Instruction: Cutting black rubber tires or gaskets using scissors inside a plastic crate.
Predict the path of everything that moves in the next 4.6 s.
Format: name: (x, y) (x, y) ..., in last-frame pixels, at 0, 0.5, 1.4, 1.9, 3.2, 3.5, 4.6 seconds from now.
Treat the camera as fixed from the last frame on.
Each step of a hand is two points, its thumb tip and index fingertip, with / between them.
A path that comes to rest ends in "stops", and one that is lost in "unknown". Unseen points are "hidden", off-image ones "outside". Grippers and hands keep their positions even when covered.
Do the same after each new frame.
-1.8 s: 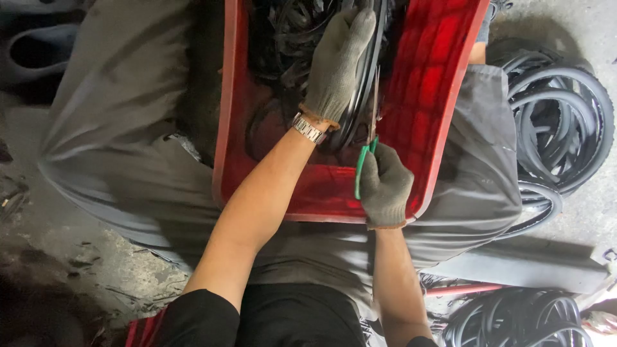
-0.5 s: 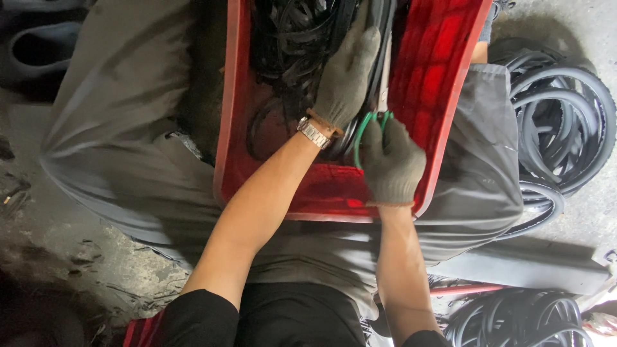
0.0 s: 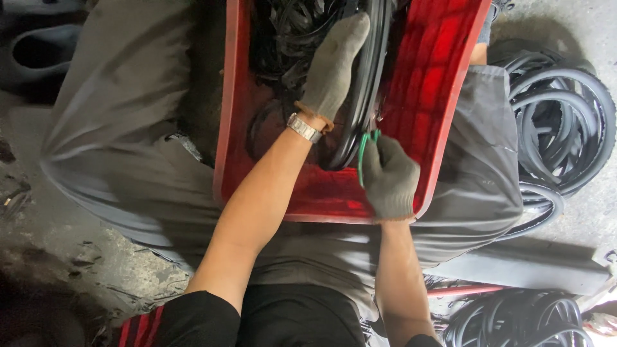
green-handled scissors: (372, 127) (376, 151) (366, 148) (371, 138) (389, 88) (365, 130) (359, 133)
black rubber gasket ring: (367, 79) (374, 83) (360, 75) (366, 73) (376, 72) (353, 84) (351, 62)
left hand: (359, 28)/(369, 18) (375, 36)/(384, 30) (357, 28)/(360, 17) (363, 33)/(365, 22) (372, 42)/(374, 35) (347, 16)/(362, 33) (338, 11)/outside
right hand: (370, 140)/(371, 141) (375, 165)/(377, 160) (359, 166)/(369, 158) (360, 154)/(370, 155) (383, 105)/(387, 122) (365, 144)/(364, 148) (350, 151)/(360, 149)

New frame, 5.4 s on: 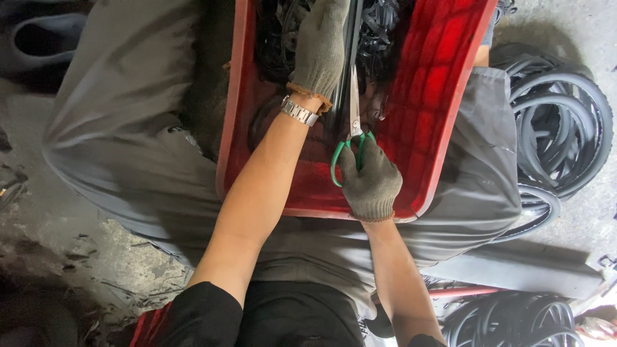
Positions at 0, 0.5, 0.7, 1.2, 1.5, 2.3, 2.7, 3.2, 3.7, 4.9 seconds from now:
green-handled scissors: (356, 128) (360, 125) (361, 125) (363, 122) (366, 119) (387, 92) (380, 116) (369, 157) (357, 153) (387, 93)
black rubber gasket ring: (347, 60) (357, 60) (359, 59) (360, 63) (362, 65) (374, 69) (368, 79) (356, 86) (349, 84) (372, 85)
left hand: (336, 2)/(355, 7) (347, 14)/(353, 0) (350, 17)/outside (351, 20)/outside (354, 24)/(359, 5) (366, 42)/(368, 23) (363, 36)/(365, 55) (352, 32)/(351, 10) (344, 24)/(345, 1) (373, 43)/(384, 44)
right hand: (341, 145)/(356, 146) (346, 143)/(361, 143) (348, 143)/(360, 145) (352, 140)/(362, 149) (358, 136)/(363, 142) (380, 107)/(382, 119) (378, 130)/(378, 132) (366, 173)/(371, 168) (347, 169)/(356, 170) (382, 107)/(384, 116)

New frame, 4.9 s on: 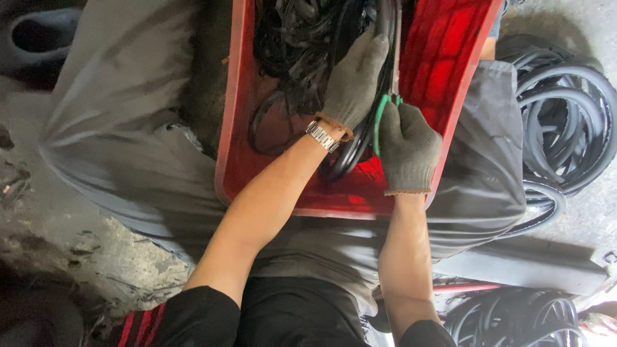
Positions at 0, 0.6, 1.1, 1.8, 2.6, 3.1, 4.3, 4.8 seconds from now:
green-handled scissors: (394, 90) (373, 145) (370, 134) (390, 87) (393, 134) (376, 129) (426, 128) (422, 85)
black rubber gasket ring: (379, 82) (363, 87) (362, 88) (374, 85) (371, 72) (365, 70) (396, 69) hidden
left hand: (381, 38)/(392, 38) (362, 24)/(361, 10) (365, 22)/(366, 18) (374, 35)/(371, 23) (371, 24)/(371, 50) (362, 20)/outside (406, 67)/(400, 79) unknown
right hand: (389, 104)/(391, 113) (370, 163)/(372, 158) (362, 149)/(367, 158) (384, 99)/(384, 117) (389, 148)/(383, 143) (372, 145)/(370, 141) (401, 130)/(396, 134) (423, 89)/(414, 80)

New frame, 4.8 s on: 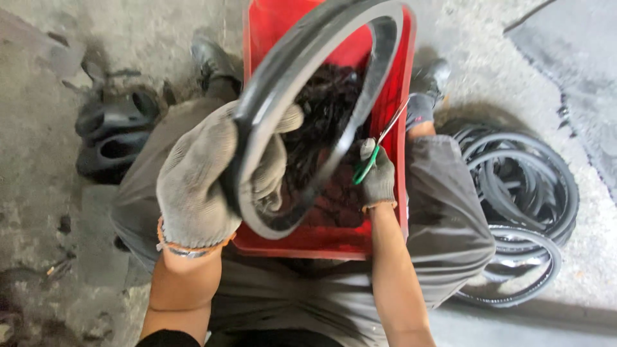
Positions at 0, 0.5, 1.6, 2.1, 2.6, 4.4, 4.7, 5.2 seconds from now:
green-handled scissors: (378, 144) (450, 143) (569, 157) (509, 148) (586, 220) (354, 152) (389, 169) (421, 213)
black rubber gasket ring: (318, 111) (369, 98) (436, 112) (443, 92) (425, 171) hidden (343, 135) (397, 144)
left hand: (227, 115)/(289, 113) (258, 80)/(283, 59) (313, 107)/(322, 110) (331, 123)/(348, 116) (229, 117)/(250, 150) unknown
right hand: (379, 146)/(372, 141) (421, 137)/(422, 134) (529, 139)/(527, 143) (494, 129)/(498, 132) (442, 206)/(456, 207) (349, 163)/(350, 168) (384, 189)/(389, 187) (415, 223)/(419, 220)

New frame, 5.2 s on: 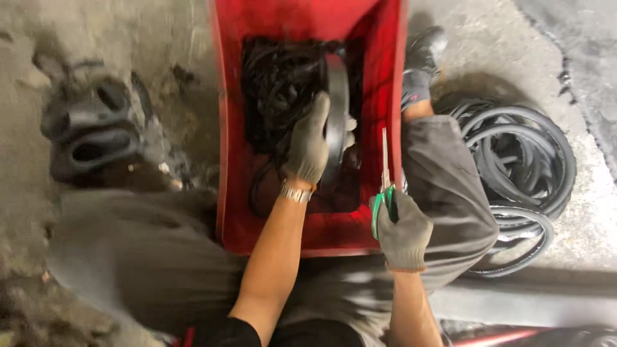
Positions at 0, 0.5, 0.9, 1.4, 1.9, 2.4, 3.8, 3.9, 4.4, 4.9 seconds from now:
green-handled scissors: (386, 183) (371, 188) (361, 186) (362, 185) (357, 185) (350, 181) (344, 174) (344, 172) (340, 165) (341, 172)
black rubber gasket ring: (335, 114) (327, 118) (317, 125) (317, 128) (308, 126) (309, 122) (313, 124) stops
left hand: (317, 93)/(345, 113) (309, 104)/(345, 126) (291, 93)/(321, 91) (292, 98)/(329, 93) (282, 100)/(321, 109) (282, 95)/(319, 101) (286, 101)/(324, 95) (287, 103)/(326, 98) (294, 108)/(328, 112) (290, 106)/(323, 116)
right hand: (382, 197)/(385, 191) (370, 204)/(378, 192) (358, 203)/(368, 192) (360, 202)/(369, 191) (354, 202)/(365, 187) (342, 198)/(357, 192) (336, 191)/(351, 188) (336, 190)/(351, 186) (335, 182)/(347, 178) (336, 188)/(350, 182)

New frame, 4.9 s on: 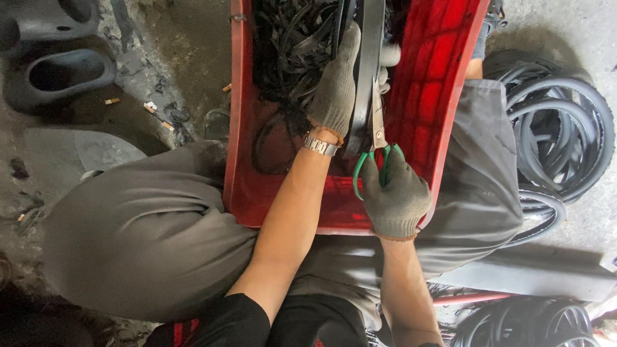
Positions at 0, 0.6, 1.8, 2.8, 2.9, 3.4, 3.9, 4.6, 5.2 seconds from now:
green-handled scissors: (379, 139) (370, 136) (373, 143) (373, 132) (375, 129) (368, 150) (365, 141) stops
left hand: (354, 33)/(382, 60) (355, 23)/(384, 37) (351, 30)/(371, 54) (359, 35)/(378, 57) (358, 34)/(376, 52) (353, 21)/(384, 27) (359, 24)/(381, 40) (347, 34)/(358, 18) (352, 24)/(374, 39)
right hand: (367, 155)/(383, 153) (352, 151)/(371, 154) (360, 159)/(373, 158) (357, 149)/(374, 155) (359, 148)/(377, 157) (355, 167)/(369, 168) (350, 157)/(368, 162) stops

